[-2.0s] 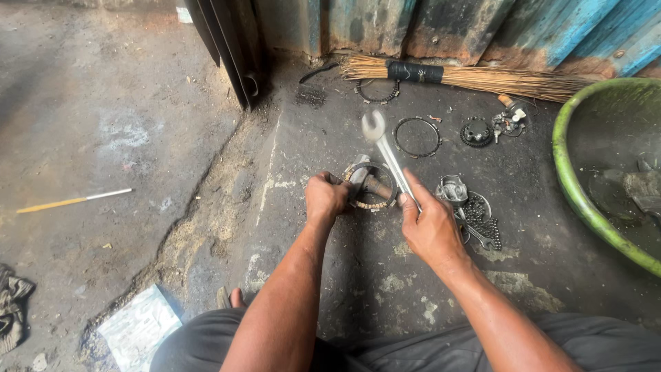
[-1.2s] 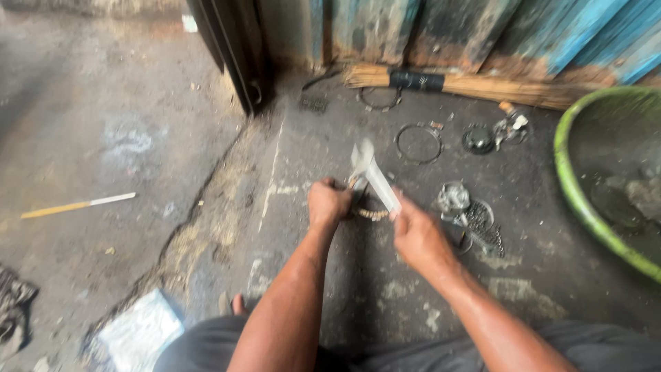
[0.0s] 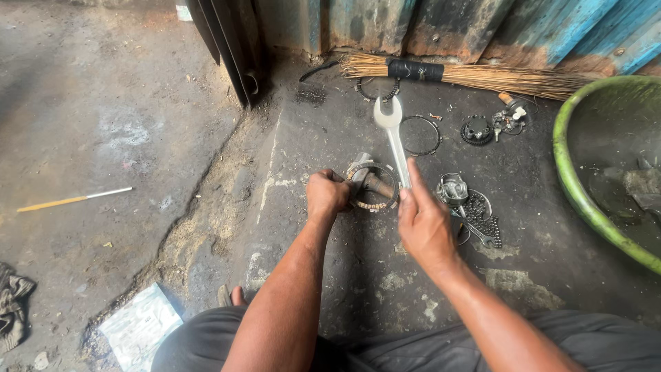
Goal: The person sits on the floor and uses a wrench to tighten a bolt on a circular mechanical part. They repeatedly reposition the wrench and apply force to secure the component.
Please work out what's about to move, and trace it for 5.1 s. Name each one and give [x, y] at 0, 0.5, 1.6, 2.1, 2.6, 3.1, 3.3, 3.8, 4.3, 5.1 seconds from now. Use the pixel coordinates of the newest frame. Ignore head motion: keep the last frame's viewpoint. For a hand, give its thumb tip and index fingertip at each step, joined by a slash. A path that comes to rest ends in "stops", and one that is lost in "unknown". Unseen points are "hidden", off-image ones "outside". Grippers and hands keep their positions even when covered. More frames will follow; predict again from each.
large silver open-end wrench: [401, 162] [377, 193] [377, 194] [385, 169] [384, 190] [387, 192] [387, 192] [387, 194] [387, 188] [384, 183]
left hand: [351, 185]/[343, 188] [349, 180]/[340, 185] [349, 182]/[342, 185] [352, 185]/[344, 188] [346, 182]/[337, 182] [350, 187]/[340, 168] [354, 181]/[346, 179] stops
right hand: [404, 198]/[413, 167] [386, 215]/[386, 186] [385, 211]/[384, 182] [393, 202]/[399, 168] [390, 208]/[390, 184] [400, 213]/[397, 191] [398, 212]/[396, 189] [396, 208]/[394, 187] [399, 205]/[400, 180] [398, 203]/[397, 180]

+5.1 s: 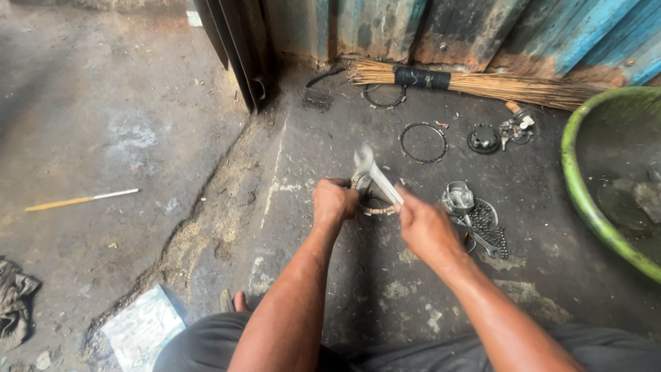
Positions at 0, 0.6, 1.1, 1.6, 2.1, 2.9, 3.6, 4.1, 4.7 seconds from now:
large silver open-end wrench: [389, 190] [401, 173] [388, 193] [405, 164] [386, 198] [394, 181] [390, 181] [401, 186] [389, 199]
right hand: [402, 210]/[402, 187] [407, 198]/[415, 169] [402, 214]/[402, 190] [411, 191]/[417, 163] [396, 216]/[397, 189] [402, 202]/[403, 174] [402, 206]/[403, 181] [410, 214]/[412, 188] [398, 221]/[398, 198]

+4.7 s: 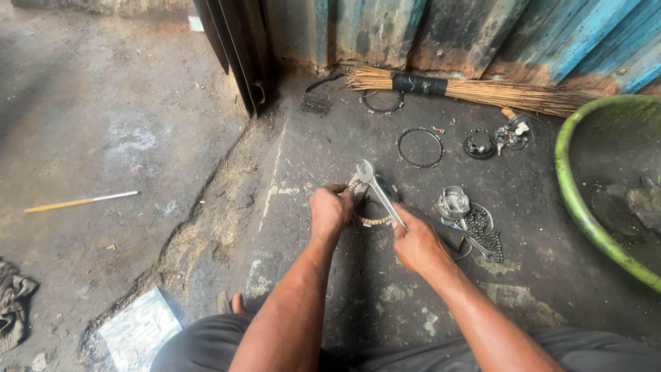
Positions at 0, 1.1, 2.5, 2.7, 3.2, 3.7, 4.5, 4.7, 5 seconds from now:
large silver open-end wrench: [386, 204] [388, 189] [383, 202] [405, 163] [389, 190] [388, 196] [389, 175] [381, 204] [382, 200]
right hand: [396, 225]/[395, 202] [401, 208]/[399, 185] [391, 216]/[389, 189] [412, 195]/[419, 164] [404, 219]/[407, 188] [403, 221]/[403, 192] [401, 210]/[406, 180] [389, 222]/[392, 194] [393, 222]/[397, 194]

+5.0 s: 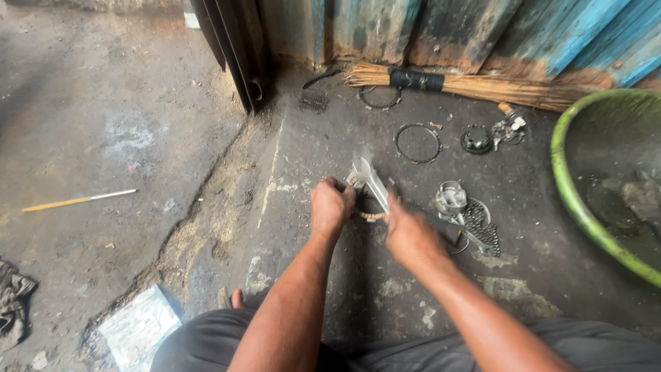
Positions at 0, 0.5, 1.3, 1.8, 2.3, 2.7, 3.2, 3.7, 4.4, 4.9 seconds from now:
large silver open-end wrench: [380, 196] [380, 189] [382, 198] [395, 186] [420, 174] [421, 204] [429, 218] [429, 218] [404, 191] [394, 188]
left hand: [350, 186]/[343, 193] [349, 186]/[342, 191] [349, 187]/[345, 194] [350, 188]/[342, 193] [322, 176]/[326, 189] [332, 194]/[326, 190] [337, 202]/[324, 198] [364, 209]/[350, 214] [344, 190]/[333, 191] [351, 192]/[339, 193]
right hand: [391, 218]/[395, 189] [392, 211]/[392, 185] [395, 217]/[396, 193] [397, 195]/[401, 167] [414, 185]/[415, 172] [412, 221]/[427, 199] [430, 212]/[451, 177] [422, 233]/[449, 236] [418, 213]/[415, 193] [407, 216]/[412, 186]

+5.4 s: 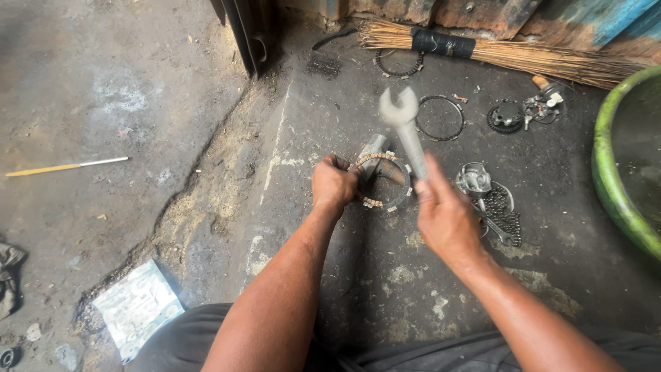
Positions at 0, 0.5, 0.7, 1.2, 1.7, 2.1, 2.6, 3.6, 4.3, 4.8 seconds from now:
large silver open-end wrench: [415, 155] [398, 180] [402, 168] [413, 173] [406, 177] [405, 178] [401, 174] [395, 171] [395, 180] [410, 156]
left hand: [360, 170]/[347, 171] [360, 167]/[348, 169] [358, 170]/[347, 171] [356, 172]/[348, 172] [365, 173]/[363, 190] [361, 168]/[354, 177] [358, 166]/[353, 175] [358, 169]/[348, 169] [357, 170]/[354, 175] [363, 173]/[361, 181]
right hand: [424, 189]/[432, 157] [412, 203]/[412, 173] [416, 198]/[420, 157] [411, 180]/[409, 147] [417, 198]/[415, 174] [417, 203]/[417, 179] [418, 196]/[416, 171] [413, 198]/[413, 166] [403, 198]/[404, 168] [420, 182]/[424, 151]

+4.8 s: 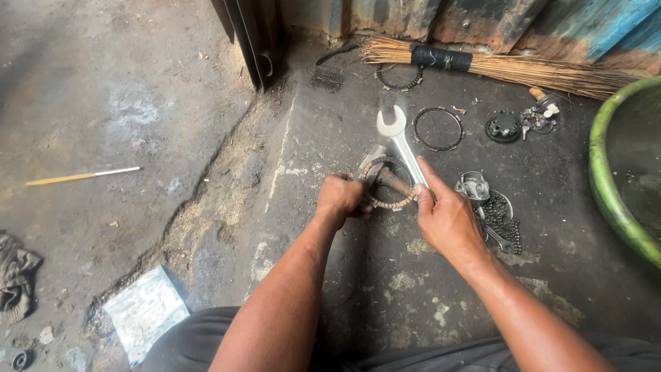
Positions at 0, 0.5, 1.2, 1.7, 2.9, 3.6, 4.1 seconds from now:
large silver open-end wrench: [411, 165] [401, 191] [400, 181] [400, 179] [407, 163] [402, 179] [415, 154]
left hand: [366, 182]/[364, 190] [366, 178]/[351, 165] [369, 179]/[358, 173] stops
right hand: [421, 191]/[425, 160] [412, 218]/[406, 189] [414, 207]/[410, 194] [415, 206]/[416, 179] [416, 199]/[421, 163] [416, 208]/[417, 176] [420, 191]/[428, 157]

